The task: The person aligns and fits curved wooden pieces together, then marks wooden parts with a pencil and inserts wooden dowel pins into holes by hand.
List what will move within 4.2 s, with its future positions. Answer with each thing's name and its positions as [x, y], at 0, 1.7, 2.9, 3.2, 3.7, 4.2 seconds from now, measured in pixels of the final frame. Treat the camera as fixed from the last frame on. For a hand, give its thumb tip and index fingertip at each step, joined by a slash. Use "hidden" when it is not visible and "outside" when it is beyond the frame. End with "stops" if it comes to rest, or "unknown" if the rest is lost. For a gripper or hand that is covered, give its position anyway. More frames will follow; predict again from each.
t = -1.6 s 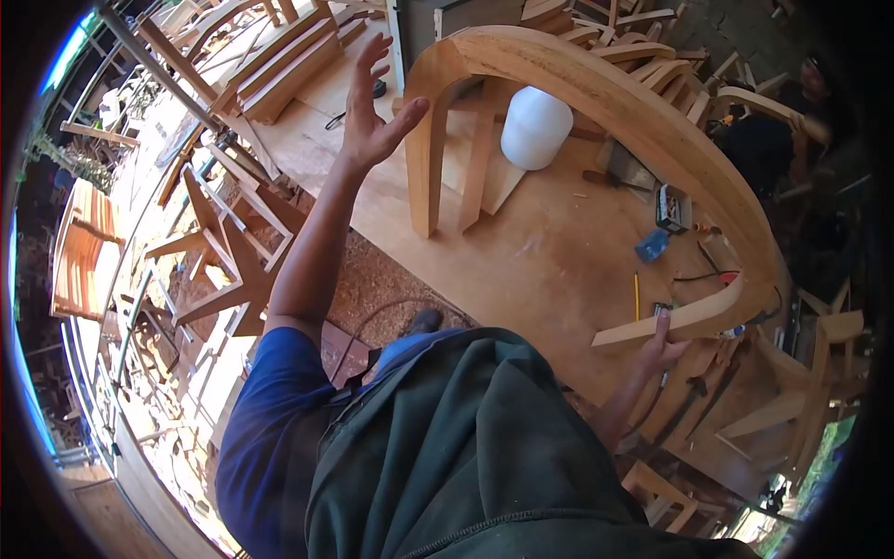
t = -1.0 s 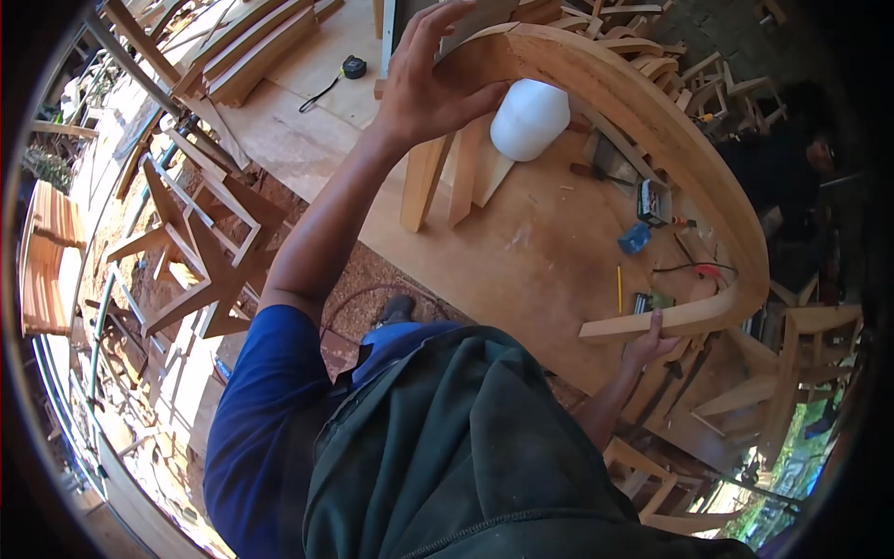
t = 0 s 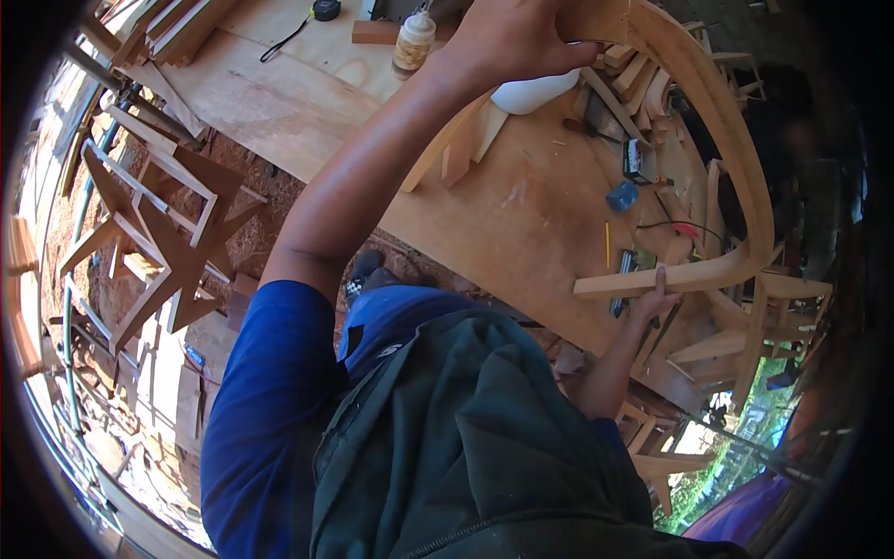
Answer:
U-shaped curved wooden frame: [705, 87] hidden [711, 132] [689, 131] [696, 171] [709, 157]

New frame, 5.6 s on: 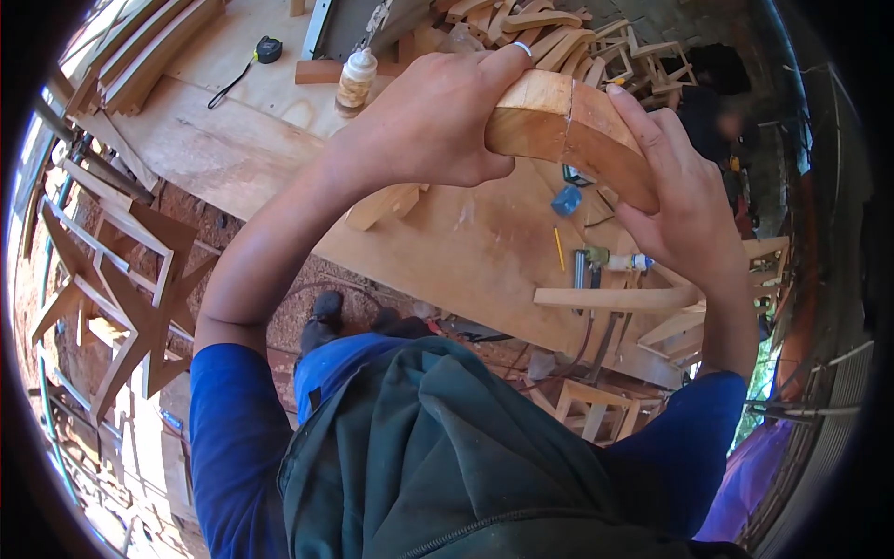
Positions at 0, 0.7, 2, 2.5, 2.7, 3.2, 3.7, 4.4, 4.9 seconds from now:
U-shaped curved wooden frame: [615, 151] [643, 107] [645, 105] [640, 93] [640, 92] [640, 90] stops
left hand: [499, 145]/[522, 73] [422, 183]/[421, 98] [282, 355]/[273, 350] stops
right hand: [627, 201]/[613, 89] [617, 107]/[630, 33] [605, 22]/[587, 31] [597, 18]/[584, 27] [596, 17]/[584, 26] [597, 21]/[588, 29] stops

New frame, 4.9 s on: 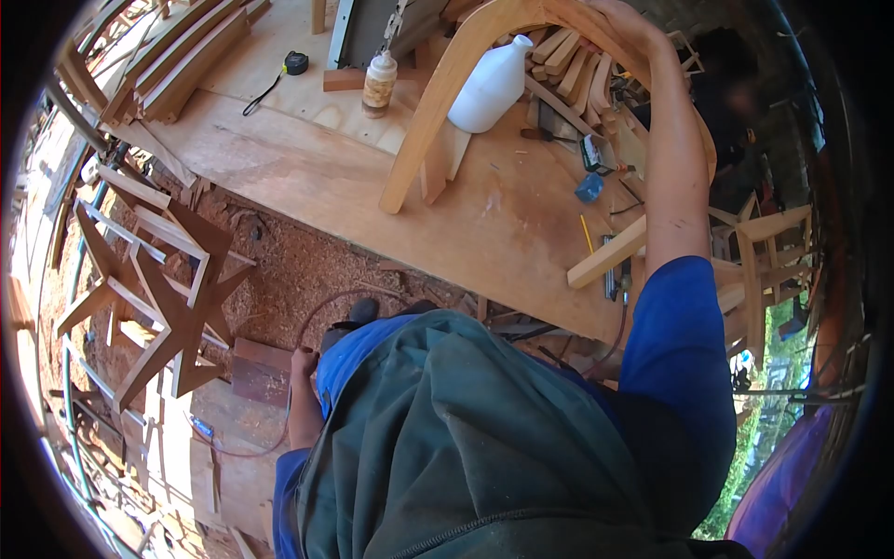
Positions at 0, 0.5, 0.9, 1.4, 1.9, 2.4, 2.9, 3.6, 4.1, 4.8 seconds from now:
U-shaped curved wooden frame: [622, 50] [623, 51] [629, 55] [698, 121] [675, 142] [647, 166] [777, 281] hidden hidden hidden
left hand: [317, 353]/[312, 352] [316, 354]/[311, 352] [316, 340]/[310, 335] [551, 15]/outside outside [652, 156]/[727, 143] [794, 116]/[834, 146] unknown
right hand: outside/[576, 7] outside/[576, 6] outside/[597, 2] [751, 133]/[771, 109] [691, 266]/[689, 238] [643, 274]/[634, 244] [654, 321]/[662, 276] [534, 420]/[485, 418] [369, 542]/[322, 546] unknown

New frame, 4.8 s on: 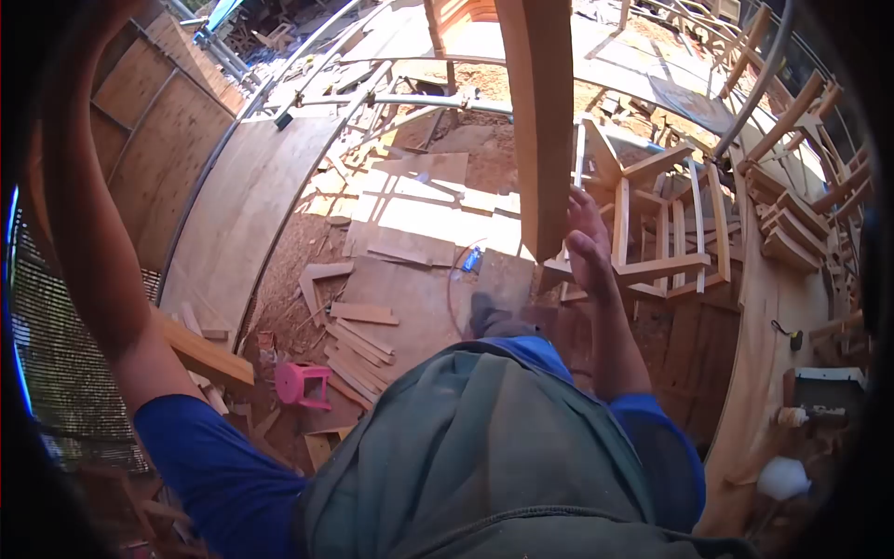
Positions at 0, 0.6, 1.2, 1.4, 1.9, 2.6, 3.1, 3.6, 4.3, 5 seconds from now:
U-shaped curved wooden frame: [538, 84] outside [256, 3] outside outside outside outside outside outside outside
wooden slat with dark streaks: hidden outside outside outside outside hidden hidden [672, 39] [671, 47] outside
wooden slat with small stop block: hidden outside outside outside outside outside outside [668, 39] [673, 42] outside
right hand: [572, 236]/[561, 187] [475, 3]/outside outside outside outside outside outside [681, 10]/[702, 10] [679, 30]/[700, 31] outside

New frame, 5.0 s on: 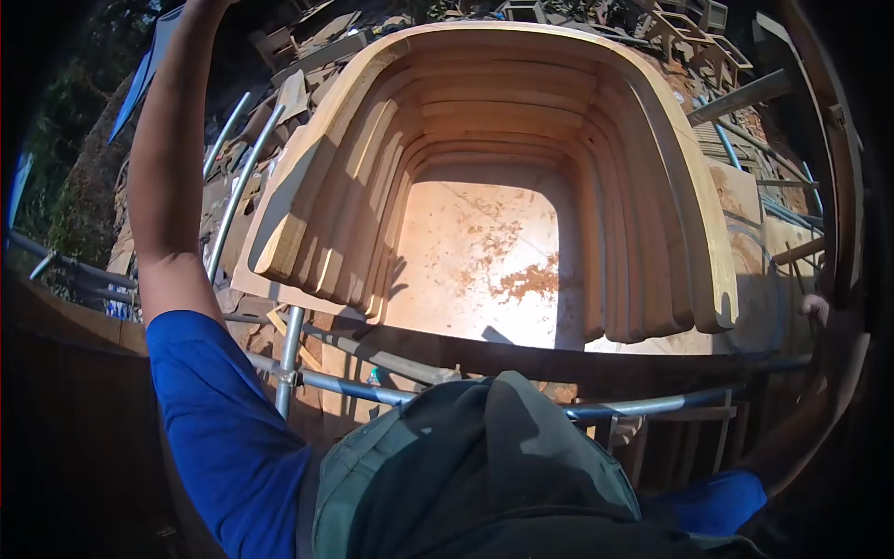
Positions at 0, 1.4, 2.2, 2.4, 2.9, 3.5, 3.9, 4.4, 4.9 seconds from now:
wooden slat with dark streaks: [830, 210] [458, 192] [448, 207] [463, 217] [498, 194] [521, 145] [495, 146] [503, 151] [509, 145]
wooden slat with small stop block: [845, 196] [405, 190] [400, 216] [410, 183] [762, 238] [758, 192] [765, 229] [778, 239] [449, 284]
left hand: [366, 10]/outside [253, 246]/[218, 170] [280, 266]/[264, 247] [285, 279]/[274, 275] [231, 267]/[210, 265] [279, 187]/[280, 174] [281, 244]/[269, 179] [284, 245]/[262, 176] [294, 295]/[246, 211]
right hand: [800, 299]/[832, 251] [461, 266]/[419, 175] [418, 302]/[428, 203] [416, 248]/[450, 175] [652, 150]/[686, 117] [738, 227]/[732, 219] [737, 222]/[733, 221] [752, 220]/[754, 208] [474, 342]/[482, 265]

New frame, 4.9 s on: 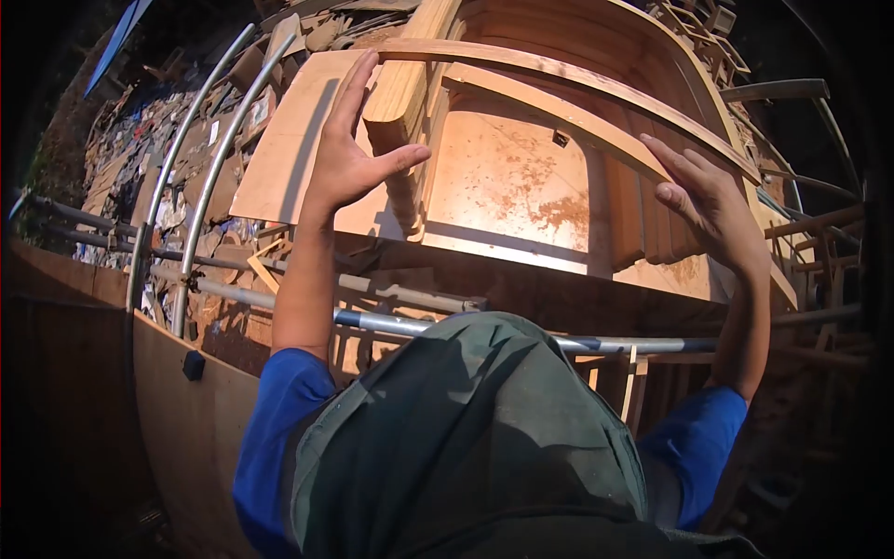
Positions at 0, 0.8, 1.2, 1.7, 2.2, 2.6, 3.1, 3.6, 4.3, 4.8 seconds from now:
wooden slat with small stop block: [629, 147] [557, 120] [630, 146] [650, 153] [639, 156] [578, 132] [576, 128] [568, 130] [551, 135] [532, 133]
left hand: [427, 154]/[375, 57] [394, 138]/[336, 58] [452, 143]/[457, 72] [424, 115]/[443, 79] [422, 126]/[451, 81] [347, 124]/[296, 86] [368, 99]/[380, 65] [378, 126]/[394, 90] [388, 118]/[384, 73] [317, 136]/[242, 65]
right hand: [659, 189]/[650, 138] [525, 143]/[511, 88] [526, 150]/[529, 103] [745, 248]/[771, 242] [745, 244]/[770, 237] [743, 230]/[762, 217] [743, 227]/[760, 214] [748, 229]/[766, 217] [745, 234]/[762, 221] [672, 227]/[709, 118]

